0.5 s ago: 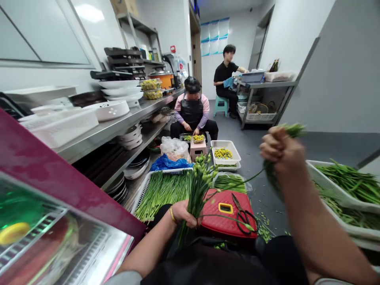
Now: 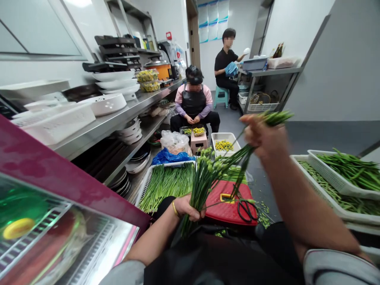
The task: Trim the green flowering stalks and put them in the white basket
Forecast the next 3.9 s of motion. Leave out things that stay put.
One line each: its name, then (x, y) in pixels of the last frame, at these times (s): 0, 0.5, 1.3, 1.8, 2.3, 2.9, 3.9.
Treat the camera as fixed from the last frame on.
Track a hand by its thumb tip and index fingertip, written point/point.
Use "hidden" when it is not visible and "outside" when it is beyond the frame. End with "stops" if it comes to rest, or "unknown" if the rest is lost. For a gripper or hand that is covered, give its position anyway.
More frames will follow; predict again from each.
bunch of green flowering stalks: (197, 196) (189, 180) (195, 170) (199, 178) (203, 178) (199, 169) (203, 184)
small bunch of green flowering stalks: (255, 142) (289, 167) (221, 175) (231, 168) (216, 173) (207, 191) hidden
left hand: (196, 219)/(200, 217) (200, 184)/(199, 184) (207, 181)/(205, 181) (210, 185)/(205, 186) (209, 188)/(207, 188) (209, 184)/(209, 181) (213, 194)/(214, 190)
right hand: (253, 115)/(248, 121) (294, 137)/(288, 151) (207, 154)/(209, 154) (216, 145)/(218, 143) (202, 153)/(206, 156) (204, 161)/(203, 169) (261, 158)/(266, 145)

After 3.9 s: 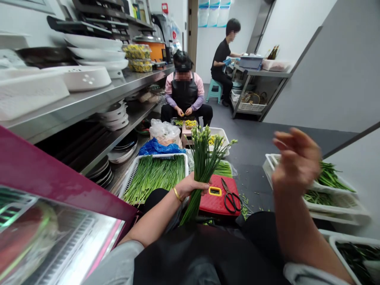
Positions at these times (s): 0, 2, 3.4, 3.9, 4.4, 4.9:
bunch of green flowering stalks: (200, 178) (194, 196) (208, 200) (212, 202) stops
black scissors: (230, 197) (232, 197) (236, 217) (240, 222) (245, 227) (243, 224)
left hand: (211, 189)/(210, 185) (214, 191)/(204, 190) (219, 205)/(211, 205) (221, 209)/(212, 208) stops
right hand: (269, 157)/(274, 144) (233, 209)/(234, 204) (231, 219)/(226, 211) (233, 222)/(230, 216) (242, 231)/(232, 219) (237, 225)/(226, 211)

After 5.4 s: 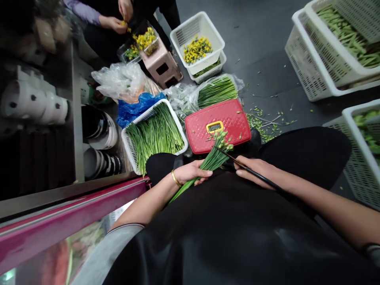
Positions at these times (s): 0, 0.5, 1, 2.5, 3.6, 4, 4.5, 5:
bunch of green flowering stalks: (201, 169) (205, 170) (133, 154) (70, 123) (153, 137) hidden hidden hidden
black scissors: (245, 167) (244, 162) (232, 139) (221, 134) (219, 127) stops
left hand: (215, 174)/(213, 171) (220, 176)/(214, 174) (133, 162)/(160, 147) (50, 93)/(50, 102) (158, 122)/(150, 121) (164, 111)/(160, 112) (185, 101)/(187, 105) (217, 112)/(219, 110)
right hand: (234, 170)/(237, 171) (237, 168)/(235, 168) (229, 141)/(233, 142) (224, 134)/(227, 132) (222, 96)/(218, 88) (225, 107)/(218, 96) (221, 98)/(221, 99) (218, 92)/(217, 94)

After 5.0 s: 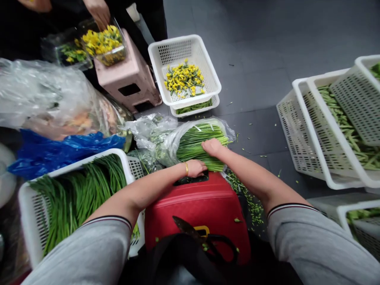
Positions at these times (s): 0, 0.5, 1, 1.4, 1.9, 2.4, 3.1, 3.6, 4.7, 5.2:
black scissors: (206, 241) (206, 241) (206, 241) (206, 241) (206, 241) (206, 241) (206, 241) (206, 241) outside hidden
bunch of green flowering stalks: hidden (202, 144) (264, 142) hidden outside outside hidden outside outside outside
left hand: (203, 175)/(206, 171) (203, 165)/(202, 152) (197, 167)/(200, 155) outside/(217, 222) outside outside unknown
right hand: (207, 148)/(206, 147) (200, 146)/(200, 146) (268, 144)/(265, 139) unknown

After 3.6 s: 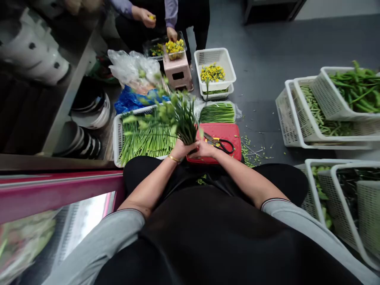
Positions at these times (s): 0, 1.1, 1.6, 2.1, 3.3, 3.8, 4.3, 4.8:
black scissors: (220, 143) (279, 154) (309, 163) (300, 162) (227, 149) stops
bunch of green flowering stalks: (186, 128) (201, 169) (231, 180) hidden (194, 127) (182, 112) (192, 133) (191, 128)
left hand: (200, 142)/(196, 140) (203, 181)/(202, 178) (214, 191)/(220, 186) unknown
right hand: (191, 155)/(187, 140) (277, 161)/(272, 157) (309, 171)/(297, 161) (300, 171)/(288, 160) (224, 150)/(224, 147) (188, 161)/(191, 151) (189, 153)/(191, 148) (176, 168)/(180, 162)

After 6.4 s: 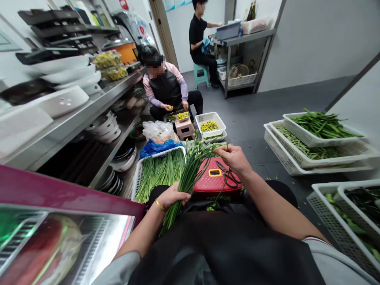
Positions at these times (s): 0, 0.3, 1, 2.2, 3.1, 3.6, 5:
bunch of green flowering stalks: (186, 184) (187, 182) (182, 182) (188, 179) (177, 174) (180, 176) (176, 181)
a few green flowering stalks: (222, 162) (220, 164) (255, 148) (216, 168) (241, 153) hidden (251, 131)
left hand: (191, 197)/(190, 194) (192, 196)/(189, 195) (188, 194)/(187, 190) (197, 191)/(190, 187) (186, 179)/(185, 178) (190, 186)/(186, 189) (179, 196)/(185, 191)
right hand: (211, 150)/(214, 153) (210, 154)/(213, 157) (318, 103)/(299, 126) (202, 149)/(202, 149) (238, 127)/(240, 134) unknown

